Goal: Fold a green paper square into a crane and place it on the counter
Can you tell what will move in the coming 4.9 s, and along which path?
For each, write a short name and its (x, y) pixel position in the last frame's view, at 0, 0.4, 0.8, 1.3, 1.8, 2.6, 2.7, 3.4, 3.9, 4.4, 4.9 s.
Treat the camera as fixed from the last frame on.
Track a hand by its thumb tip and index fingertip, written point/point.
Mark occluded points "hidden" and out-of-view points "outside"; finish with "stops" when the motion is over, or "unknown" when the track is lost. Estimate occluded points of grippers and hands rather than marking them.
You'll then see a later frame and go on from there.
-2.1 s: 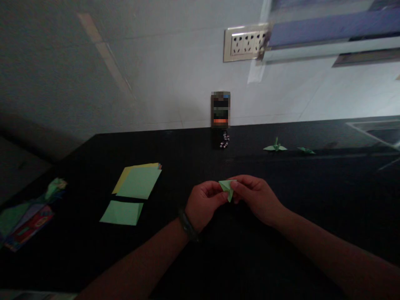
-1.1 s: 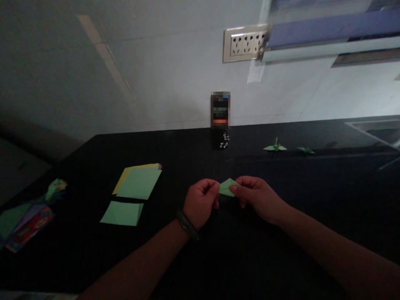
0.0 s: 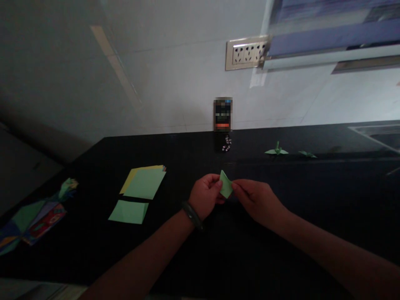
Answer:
partly folded green origami paper: (226, 185) (228, 172) (229, 174) (232, 179) (232, 179) (233, 180) stops
left hand: (224, 182)/(226, 181) (229, 174)/(231, 172) (229, 178)/(231, 176) (228, 174)/(232, 178) (229, 175)/(232, 180) (229, 176)/(233, 181) (228, 176)/(233, 180) (229, 177)/(233, 181) (229, 177)/(233, 180) (232, 178)/(235, 182) (237, 193)/(238, 179)
right hand: (233, 188)/(229, 195) (235, 174)/(232, 182) (234, 174)/(231, 177) (236, 173)/(235, 183) (236, 173)/(236, 184) (237, 175)/(234, 179) (237, 175)/(234, 180) (239, 173)/(236, 179) (238, 177)/(233, 178) (241, 178)/(238, 176) (243, 177)/(239, 177)

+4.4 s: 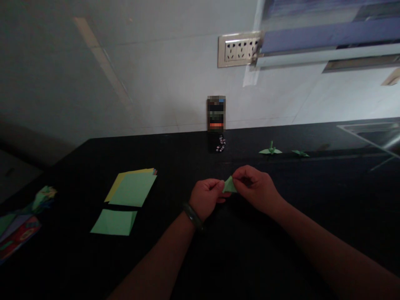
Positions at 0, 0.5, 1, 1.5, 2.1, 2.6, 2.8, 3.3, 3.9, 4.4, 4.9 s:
partly folded green origami paper: (229, 185) (230, 184) (227, 180) (224, 185) (220, 185) (221, 184) (224, 187) (228, 183) (231, 184) stops
left hand: (226, 182)/(230, 186) (231, 198)/(232, 183) (228, 189)/(230, 179) (225, 179)/(226, 178) (222, 176)/(224, 178) (222, 175)/(225, 179) (225, 178)/(230, 183) (218, 176)/(227, 179) (223, 177)/(229, 180) (220, 175)/(231, 178) (225, 176)/(228, 176)
right hand: (235, 181)/(233, 180) (238, 181)/(234, 181) (232, 183)/(228, 185) (230, 189)/(221, 190) (228, 193)/(218, 188) (225, 189)/(227, 190) (227, 186)/(228, 177) (229, 179)/(230, 183) (228, 184)/(230, 183) (229, 181)/(232, 184) (230, 183)/(228, 175)

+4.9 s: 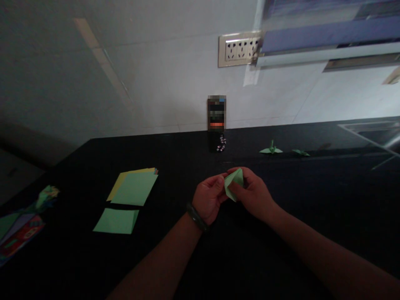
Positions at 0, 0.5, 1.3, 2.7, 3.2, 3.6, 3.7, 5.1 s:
partly folded green origami paper: (234, 183) (234, 181) (235, 182) (233, 190) (233, 191) (236, 191) (237, 187) (236, 184)
left hand: (226, 176)/(229, 175) (222, 174)/(231, 180) (230, 192)/(233, 178) (234, 185)/(236, 185) (234, 186)/(235, 186) (232, 181)/(234, 186) (225, 175)/(233, 190) (233, 188)/(235, 196)
right hand: (231, 182)/(229, 174) (233, 176)/(234, 181) (237, 174)/(242, 182) (233, 178)/(230, 182) (233, 176)/(227, 180) (233, 175)/(231, 179) (237, 171)/(235, 176) (239, 170)/(237, 176)

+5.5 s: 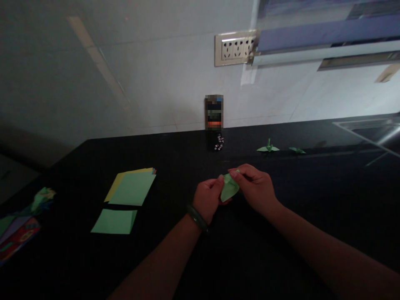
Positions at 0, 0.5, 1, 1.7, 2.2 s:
left hand: (226, 175)/(229, 187) (229, 181)/(230, 185) (228, 182)/(225, 184) (232, 184)/(234, 191) (234, 187)/(231, 194)

